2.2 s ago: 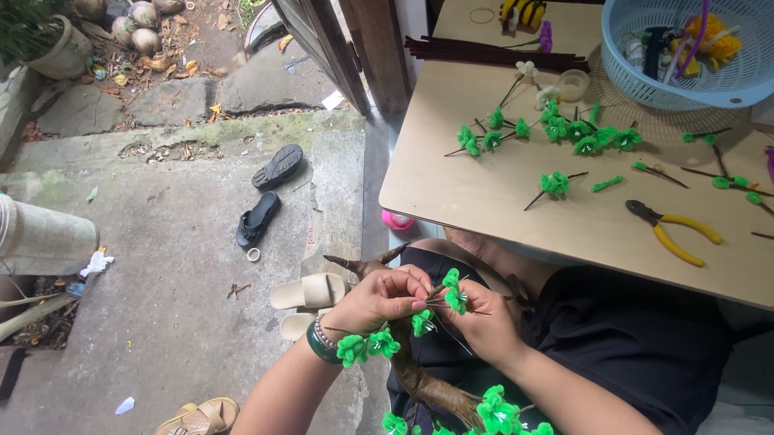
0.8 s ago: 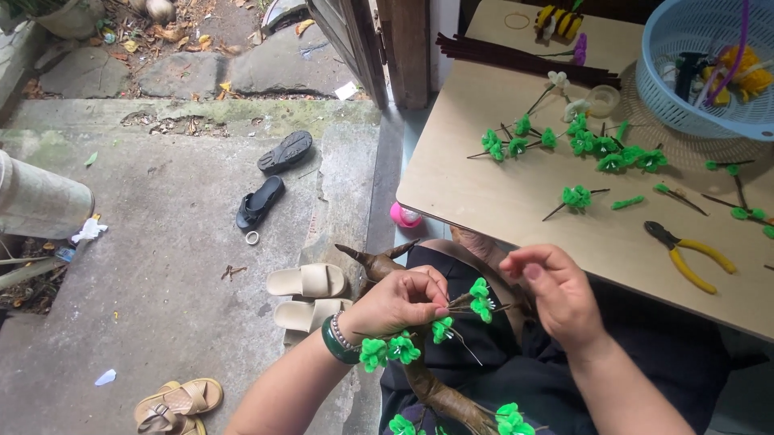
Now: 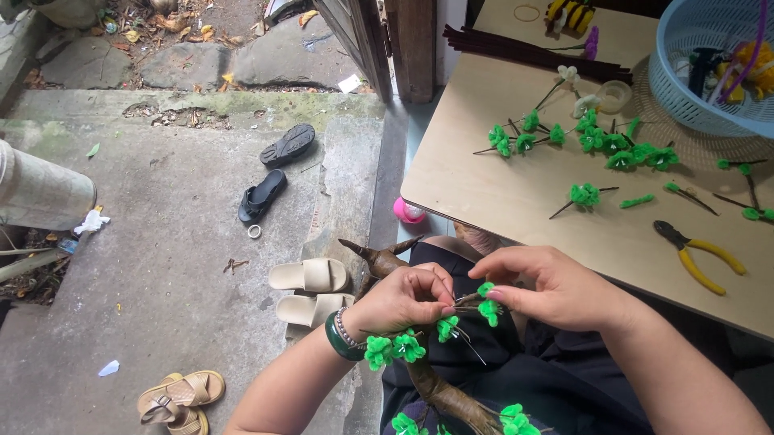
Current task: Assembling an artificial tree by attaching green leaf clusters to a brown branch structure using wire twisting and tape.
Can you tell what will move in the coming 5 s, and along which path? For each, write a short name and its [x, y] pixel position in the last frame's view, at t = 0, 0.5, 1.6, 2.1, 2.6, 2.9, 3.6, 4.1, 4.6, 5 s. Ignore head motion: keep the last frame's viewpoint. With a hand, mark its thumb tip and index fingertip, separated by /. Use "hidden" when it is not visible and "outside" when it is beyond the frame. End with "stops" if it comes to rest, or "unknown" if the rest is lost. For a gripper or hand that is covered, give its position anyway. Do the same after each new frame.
left hand: [452, 316]/[452, 309] [451, 312]/[452, 306] [451, 307]/[449, 305] [458, 330]/[459, 323] [474, 331]/[474, 326] [478, 329]/[476, 327] [472, 316]/[465, 314] [470, 312]/[465, 311] [465, 302]/[467, 311] [469, 315]/[467, 311]
right hand: [489, 290]/[470, 280] [508, 318]/[472, 270] [456, 316]/[453, 312] [479, 296]/[478, 294] [482, 264]/[481, 262] [546, 301]/[535, 308] [528, 395]/[536, 394] [490, 325]/[479, 308] [486, 311]/[484, 310] [485, 311]/[487, 309]

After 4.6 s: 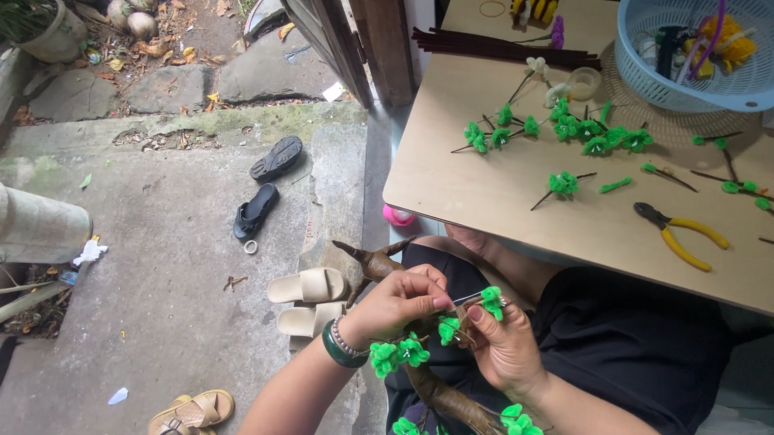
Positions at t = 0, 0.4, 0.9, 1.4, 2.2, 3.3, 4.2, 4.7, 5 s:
left hand: [446, 302]/[450, 310] [451, 314]/[450, 310] [452, 310]/[447, 311] [449, 313]/[448, 314] [441, 313]/[439, 309] [461, 330]/[462, 318] [458, 323]/[460, 317] [450, 322]/[453, 313] [456, 326]/[457, 314]
right hand: [471, 308]/[469, 307] [470, 308]/[472, 306] [468, 317]/[471, 319] [454, 317]/[448, 316] [441, 293]/[446, 290] [475, 298]/[456, 290] [484, 322]/[481, 291] [471, 317]/[462, 278] [490, 322]/[467, 283]

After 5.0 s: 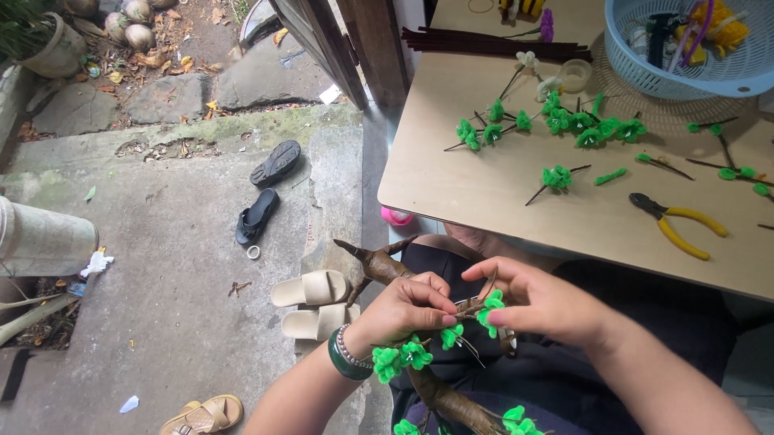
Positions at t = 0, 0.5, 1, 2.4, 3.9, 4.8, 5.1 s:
artificial tree with brown trunk and green clusters: [426, 384] [430, 383] [432, 383] [429, 385] [430, 381] [410, 374] [380, 335]
roll of brown floral tape: [508, 343] [527, 295] [469, 236] [528, 327] hidden [521, 338] [528, 352]
left hand: [455, 324]/[456, 313] [471, 335]/[473, 321] [476, 323]/[472, 316] [462, 322]/[466, 312] [462, 324]/[465, 313] [395, 359]/[374, 323] [395, 303]/[356, 281]
right hand: [489, 319]/[465, 281] [474, 280]/[472, 280] [490, 290]/[498, 304] [522, 367]/[503, 354] [465, 302]/[465, 302] [436, 277]/[438, 273] [411, 242]/[417, 237]

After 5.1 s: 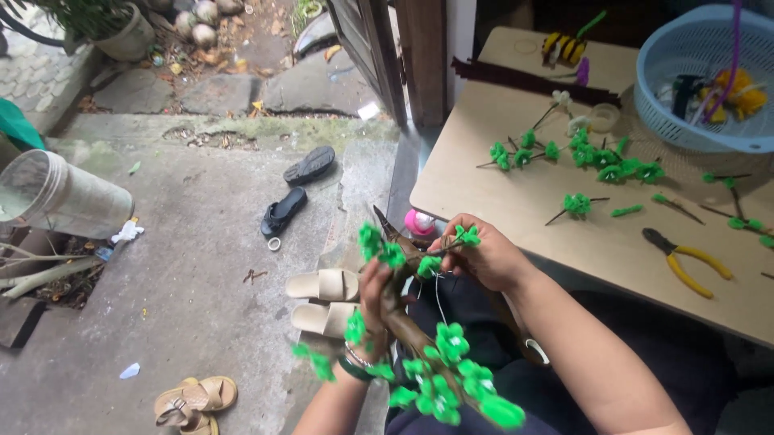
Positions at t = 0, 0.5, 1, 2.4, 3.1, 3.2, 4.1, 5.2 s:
artificial tree with brown trunk and green clusters: [399, 320] [390, 226] [423, 202] [417, 309] [391, 301] [379, 277] [531, 262] [460, 194]
roll of brown floral tape: [535, 352] [521, 309] hidden hidden hidden hidden [536, 318] hidden
left hand: [414, 297]/[383, 269] [392, 205]/[384, 171] [415, 195]/[411, 142] outside [370, 319]/[390, 311] [350, 304]/[366, 275] [518, 286]/[545, 272] [429, 187]/[412, 157]
right hand: [440, 240]/[445, 237] [453, 198]/[453, 206] [454, 214]/[462, 210] [462, 256]/[459, 262] [463, 284]/[461, 285] [475, 286]/[463, 267] [558, 187]/[556, 204] [520, 247]/[523, 242]

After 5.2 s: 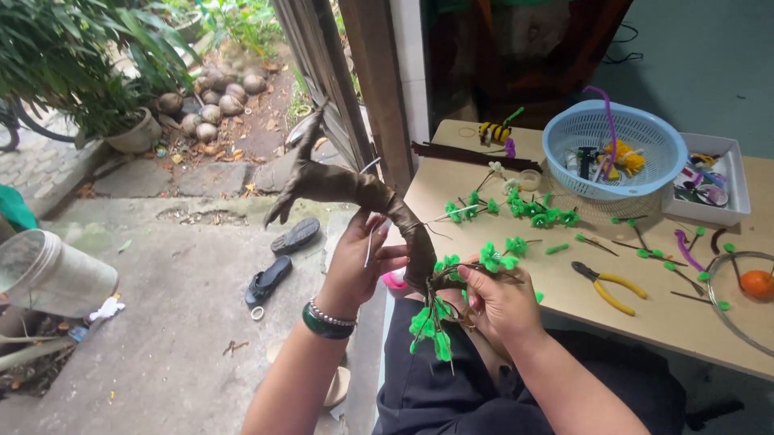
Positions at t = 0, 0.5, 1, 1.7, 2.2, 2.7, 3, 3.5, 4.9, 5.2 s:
artificial tree with brown trunk and green clusters: [409, 230] [428, 277] [424, 288] [426, 295] [428, 295] [424, 294] [422, 296] [433, 238] [440, 311] [439, 254]
left hand: [384, 225]/[373, 206] [424, 316]/[388, 301] [462, 335]/[459, 332] [466, 337]/[466, 334] [467, 338]/[469, 336] [459, 350]/[460, 339] [438, 341]/[441, 321] [459, 303]/[447, 283] [436, 304]/[441, 255] [445, 251]/[444, 207]
right hand: [456, 267]/[459, 264] [474, 321]/[474, 322] [467, 344]/[476, 352] [484, 359]/[489, 357] [484, 364]/[483, 358] [478, 357]/[472, 350] [480, 365]/[465, 352] [500, 314]/[497, 301] [508, 255]/[494, 248] [499, 238]/[497, 225]

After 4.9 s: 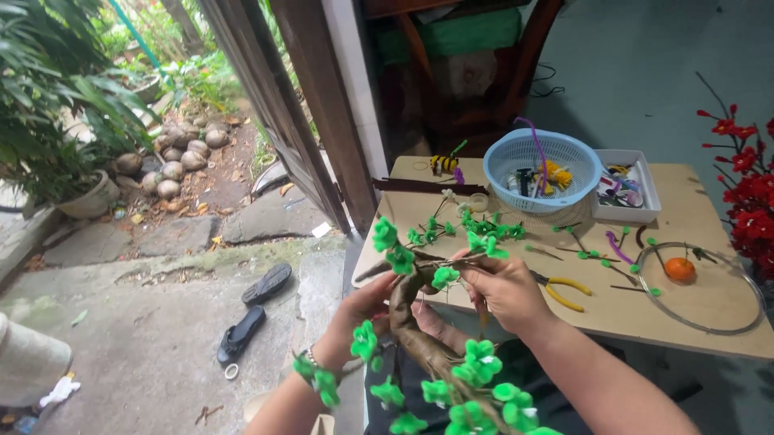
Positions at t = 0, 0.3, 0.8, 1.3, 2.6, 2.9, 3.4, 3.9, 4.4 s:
artificial tree with brown trunk and green clusters: [409, 326] [400, 271] [406, 259] [406, 309] [362, 256] [402, 292] [365, 207] [359, 213] [357, 236]
roll of brown floral tape: hidden [496, 385] [489, 364] [471, 356] [491, 383] [504, 393] [501, 394] [500, 398] [495, 393]
left hand: [404, 320]/[402, 273] [405, 268]/[399, 229] [387, 248]/[396, 237] [423, 282]/[430, 286] [403, 270]/[423, 258] [409, 255]/[418, 230] [372, 211]/[373, 180] [387, 227]/[380, 184] [357, 243]/[382, 225]
right hand: [462, 266]/[450, 263] [449, 250]/[447, 239] [448, 249]/[448, 246] [446, 278]/[445, 271] [433, 254]/[437, 245] [425, 237]/[432, 230] [424, 231]/[426, 227] [434, 236]/[429, 242] [423, 280]/[425, 274]

